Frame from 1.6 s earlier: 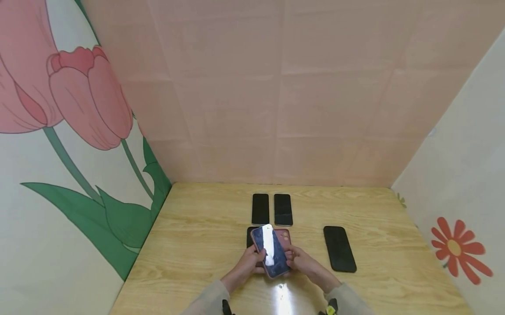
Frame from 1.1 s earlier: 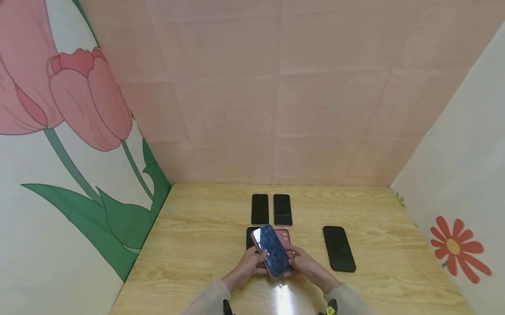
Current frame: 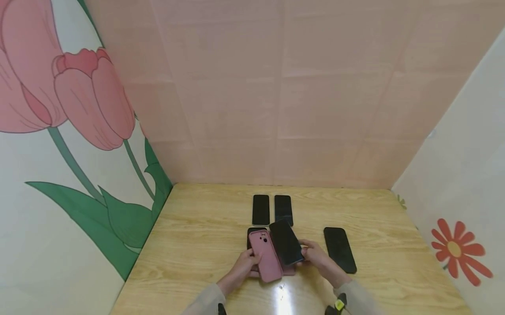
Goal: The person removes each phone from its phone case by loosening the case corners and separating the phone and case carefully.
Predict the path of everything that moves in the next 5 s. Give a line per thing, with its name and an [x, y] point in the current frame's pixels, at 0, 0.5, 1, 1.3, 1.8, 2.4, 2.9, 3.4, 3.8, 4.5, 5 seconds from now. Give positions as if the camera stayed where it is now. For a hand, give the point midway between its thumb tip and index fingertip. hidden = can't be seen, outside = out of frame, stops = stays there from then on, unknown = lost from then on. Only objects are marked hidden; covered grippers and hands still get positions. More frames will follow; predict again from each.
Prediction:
black-screen smartphone: [286, 242] [296, 224] [304, 214] stops
pink phone case: [266, 255] [266, 256] [266, 257] [265, 259] [265, 259] [265, 260] [265, 261] [266, 262] [266, 261] [271, 259] [280, 254]
left hand: [272, 254] [272, 255] [272, 255] [271, 257] [271, 257] [271, 257] [271, 258] [271, 259] [272, 260] [277, 255] [285, 251]
right hand: [309, 249] [318, 231] [324, 222] [324, 218] [324, 218] [324, 216] [325, 216] [327, 216] [325, 223] [324, 238] [332, 243]

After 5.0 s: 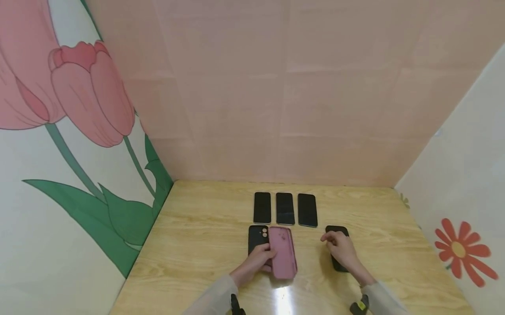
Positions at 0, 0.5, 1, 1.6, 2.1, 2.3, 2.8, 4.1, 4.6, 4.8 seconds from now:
pink phone case: [282, 253] [296, 250] [303, 249] [313, 254] [312, 252] [312, 252] [313, 262] stops
black smartphone: [340, 247] [340, 247] [340, 247] [340, 247] [340, 247] [340, 247] [342, 252] [341, 245] [320, 248] [316, 253]
black phone case: [340, 248] [340, 248] [340, 248] [340, 248] [340, 248] [340, 248] [342, 253] [340, 247] [319, 249] [315, 255]
left hand: [287, 250] [301, 253] [308, 250] [315, 256] [316, 250] [315, 248] [316, 251] [309, 257] stops
right hand: [335, 242] [347, 242] [353, 244] [353, 248] [353, 248] [353, 248] [354, 246] [363, 231] [343, 232] [336, 233]

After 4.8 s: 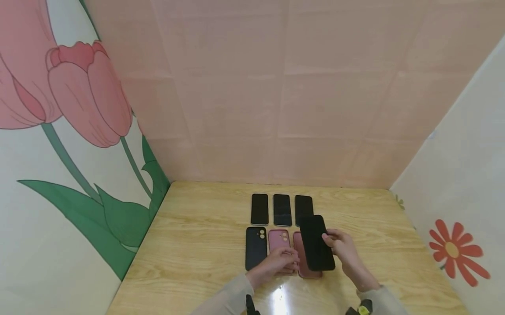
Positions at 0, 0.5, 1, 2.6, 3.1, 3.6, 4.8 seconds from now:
black smartphone: [317, 243] [304, 248] [299, 252] [300, 260] [296, 259] [294, 259] [287, 246]
black phone case: [317, 244] [304, 248] [299, 253] [300, 261] [296, 260] [294, 260] [287, 247]
left hand: [307, 256] [311, 254] [309, 255] [311, 264] [308, 263] [306, 262] [299, 246]
right hand: [333, 234] [320, 239] [314, 241] [316, 238] [312, 239] [313, 240] [310, 253]

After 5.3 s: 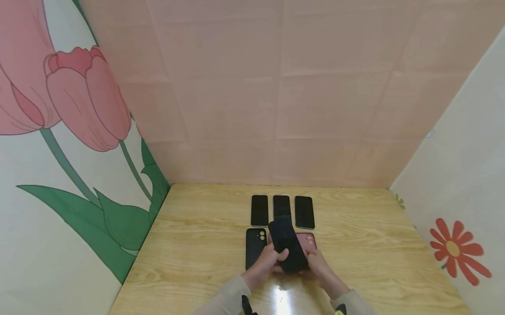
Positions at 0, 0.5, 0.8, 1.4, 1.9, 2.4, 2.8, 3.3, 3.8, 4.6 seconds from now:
black phone case: [288, 247] [284, 249] [285, 250] [284, 252] [285, 253] [286, 256] [288, 256] [288, 256] [285, 253] [274, 253]
left hand: [299, 247] [295, 249] [296, 250] [296, 251] [296, 252] [297, 257] [297, 257] [299, 256] [296, 254] [290, 257]
right hand: [312, 251] [307, 255] [310, 250] [308, 251] [307, 255] [307, 260] [308, 262] [309, 259] [305, 256] [313, 252]

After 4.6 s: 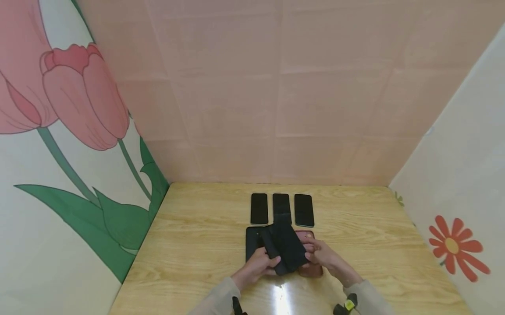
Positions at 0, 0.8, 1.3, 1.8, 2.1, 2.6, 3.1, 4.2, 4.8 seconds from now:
black smartphone: [289, 245] [314, 216] [322, 210] [327, 212] stops
right hand: [313, 250] [335, 227] [344, 219] [348, 220] [347, 219] [348, 219] [348, 216] [320, 223] [307, 231]

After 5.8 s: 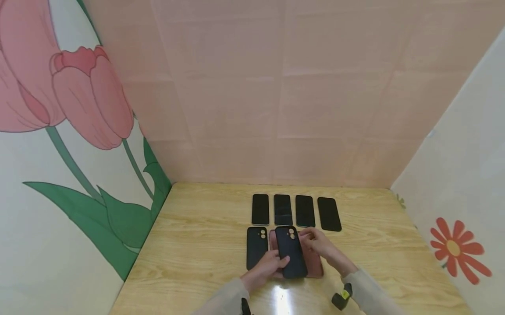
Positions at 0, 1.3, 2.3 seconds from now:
black phone case: [291, 252] [330, 254] [336, 257]
left hand: [301, 257] [338, 258] [338, 258]
right hand: [311, 237] [340, 229] [339, 232]

